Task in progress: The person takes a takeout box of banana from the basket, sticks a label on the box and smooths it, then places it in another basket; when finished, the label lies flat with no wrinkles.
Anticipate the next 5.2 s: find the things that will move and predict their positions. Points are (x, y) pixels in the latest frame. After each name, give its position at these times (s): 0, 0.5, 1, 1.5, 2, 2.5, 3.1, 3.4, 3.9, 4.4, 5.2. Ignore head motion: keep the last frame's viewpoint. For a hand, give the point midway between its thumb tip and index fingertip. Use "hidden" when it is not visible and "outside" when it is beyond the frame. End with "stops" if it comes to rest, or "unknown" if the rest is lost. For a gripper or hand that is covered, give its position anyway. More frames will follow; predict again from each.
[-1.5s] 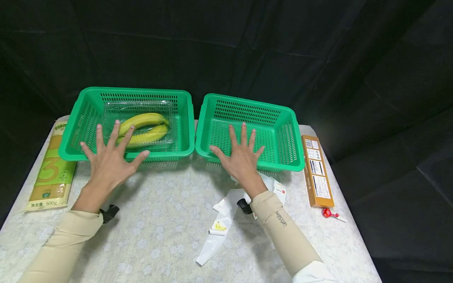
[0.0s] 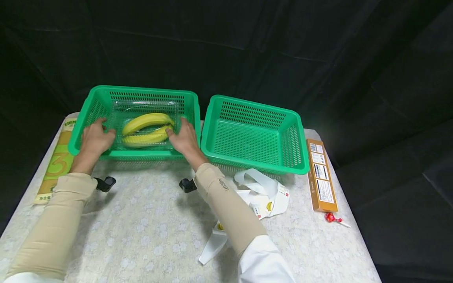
right hand: (185, 122) (184, 126) (183, 128) (184, 127) (186, 126) (186, 126) (186, 127) (187, 128) (186, 130) (186, 132) (188, 135)

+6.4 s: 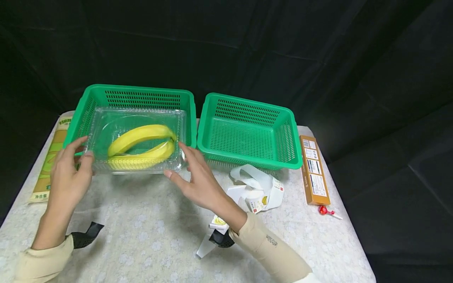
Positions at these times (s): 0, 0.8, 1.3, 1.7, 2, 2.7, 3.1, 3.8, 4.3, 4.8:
clear plastic takeout box of bananas: (137, 141) (144, 160) (157, 174) (165, 187) (168, 192) (171, 186) stops
left hand: (101, 143) (111, 170) (127, 181) (138, 187) (144, 190) (147, 183) stops
right hand: (184, 155) (196, 172) (210, 182) (214, 194) (214, 196) (215, 190) (216, 188) stops

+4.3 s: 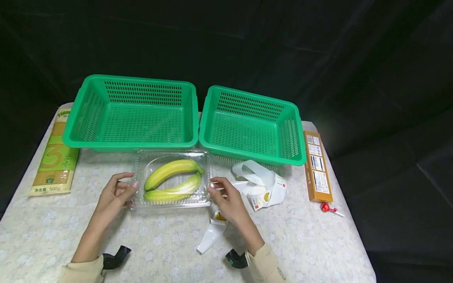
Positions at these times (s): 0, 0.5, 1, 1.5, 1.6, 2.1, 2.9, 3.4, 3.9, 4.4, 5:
white banana label sticker: (219, 217) (219, 217) (219, 217) (219, 217) (217, 219) (217, 218) (217, 221) (218, 221) (222, 217) (225, 210) (226, 206)
right hand: (218, 181) (219, 182) (227, 184) (225, 204) (224, 207) (222, 215) (224, 220) (226, 220) (228, 214) (230, 208) (232, 206)

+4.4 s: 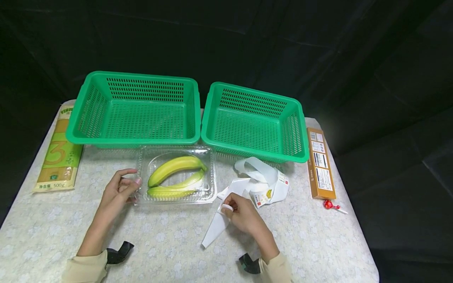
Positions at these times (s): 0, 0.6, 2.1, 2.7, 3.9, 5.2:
white banana label sticker: (227, 208) (228, 203) (226, 169) (184, 160) (179, 161) (185, 169)
right hand: (233, 205) (234, 203) (231, 167) (194, 159) (186, 171) (187, 188)

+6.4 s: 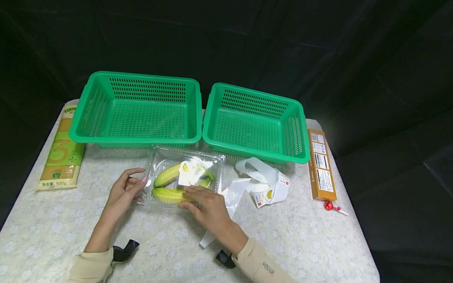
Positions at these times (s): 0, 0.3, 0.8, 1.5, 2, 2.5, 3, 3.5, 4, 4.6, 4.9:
right hand: (192, 197) (192, 196) (192, 192) (194, 192) (195, 194) (195, 196) (214, 176) (229, 165) (223, 163) stops

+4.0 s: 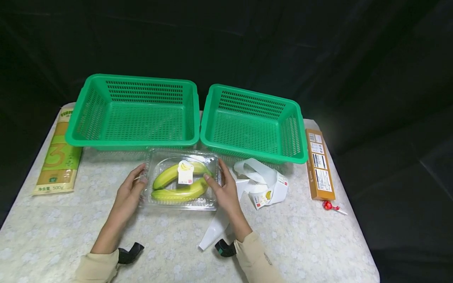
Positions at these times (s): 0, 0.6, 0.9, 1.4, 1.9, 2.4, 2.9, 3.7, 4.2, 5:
clear plastic takeout box of bananas: (181, 180) (182, 179) (182, 178) (183, 178) (183, 180) (183, 184) (184, 188) (203, 180) (220, 171) (228, 151)
white banana label sticker: (185, 173) (185, 173) (185, 173) (185, 173) (187, 172) (187, 177) (189, 182) (210, 176) (231, 165) (239, 143)
left hand: (157, 167) (158, 168) (158, 167) (159, 168) (159, 168) (158, 174) (157, 178) (170, 171) (187, 168) (201, 153)
right hand: (222, 165) (223, 164) (223, 163) (223, 164) (223, 165) (225, 169) (231, 174) (254, 168) (269, 159) (272, 147)

